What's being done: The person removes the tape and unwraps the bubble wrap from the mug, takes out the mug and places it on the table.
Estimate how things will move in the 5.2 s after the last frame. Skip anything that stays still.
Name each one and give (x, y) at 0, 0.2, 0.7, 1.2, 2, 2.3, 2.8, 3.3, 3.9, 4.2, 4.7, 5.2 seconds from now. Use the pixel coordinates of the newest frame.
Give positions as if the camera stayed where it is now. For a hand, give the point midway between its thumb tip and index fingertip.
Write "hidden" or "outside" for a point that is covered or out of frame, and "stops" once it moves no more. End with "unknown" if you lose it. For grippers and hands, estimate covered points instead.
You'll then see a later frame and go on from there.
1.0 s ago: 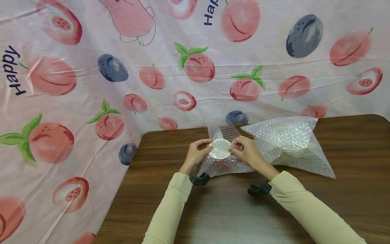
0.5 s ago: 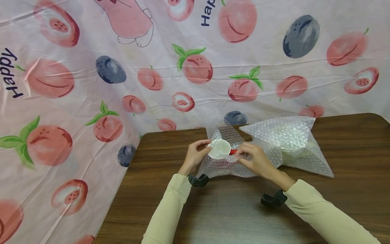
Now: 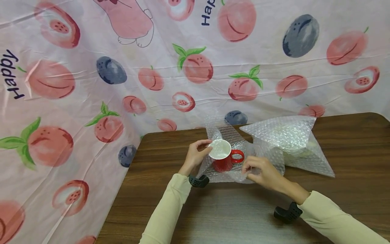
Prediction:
clear bubble wrap sheet: (233, 161) (233, 163) (235, 171) (235, 174) (235, 173) (233, 175) stops
left hand: (205, 144) (205, 144) (205, 144) (205, 144) (205, 144) (205, 144) (205, 144) (205, 144) (205, 144) (207, 145) (207, 147) (209, 157)
right hand: (238, 173) (241, 181) (242, 204) (244, 216) (239, 214) (224, 189) (218, 150) stops

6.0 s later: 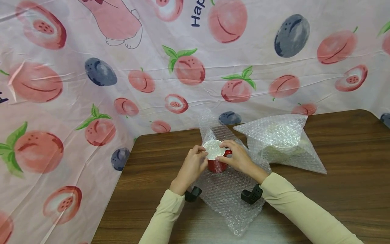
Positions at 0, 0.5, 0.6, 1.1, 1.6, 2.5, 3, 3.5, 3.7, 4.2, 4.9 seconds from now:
left hand: (201, 156) (198, 153) (198, 153) (194, 151) (188, 149) (173, 150) (168, 152) (165, 155) (166, 156) (166, 158) (163, 158)

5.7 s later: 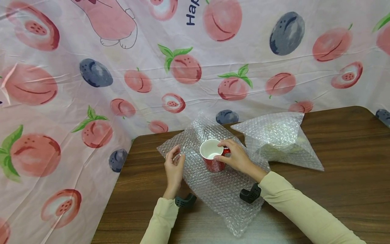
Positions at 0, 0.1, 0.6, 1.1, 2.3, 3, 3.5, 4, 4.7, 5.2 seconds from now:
left hand: (175, 150) (182, 149) (201, 148) (203, 149) (203, 149) (203, 149) (203, 149) (201, 149) (224, 163) (228, 159)
right hand: (209, 152) (209, 152) (210, 152) (210, 152) (224, 175) (226, 193) stops

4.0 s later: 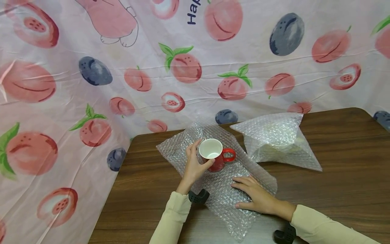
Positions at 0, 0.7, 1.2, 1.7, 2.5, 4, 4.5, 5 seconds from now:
left hand: (200, 149) (223, 163) (227, 159) (228, 154) (229, 154) (215, 170) (211, 174) (207, 175)

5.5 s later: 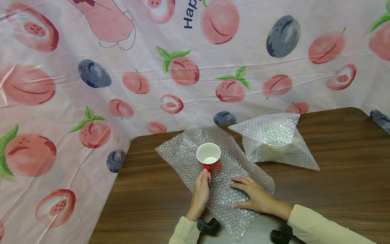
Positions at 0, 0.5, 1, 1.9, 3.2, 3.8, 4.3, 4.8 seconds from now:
red mug with white interior: (210, 160) (199, 162) (177, 168) (152, 180) (152, 185) stops
left hand: (201, 174) (188, 176) (166, 183) (142, 192) (141, 197) (137, 195) (166, 188) (199, 176)

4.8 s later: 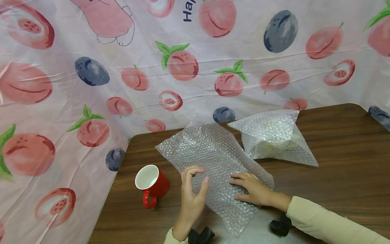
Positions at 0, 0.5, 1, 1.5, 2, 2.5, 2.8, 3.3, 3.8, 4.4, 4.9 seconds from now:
bubble-wrapped pale dish: (274, 134) (274, 134) (274, 134) (274, 134) (274, 134) (274, 135) (274, 135) (275, 134) (278, 124) (258, 118) (230, 130)
left hand: (199, 174) (211, 158) (226, 139) (235, 134) (242, 134) (247, 133) (251, 132) (253, 133) (254, 125) (234, 120) (204, 129)
right hand: (224, 188) (226, 189) (235, 184) (268, 132) (287, 123) (284, 128) (283, 128) (282, 130) (285, 122) (268, 115) (239, 126)

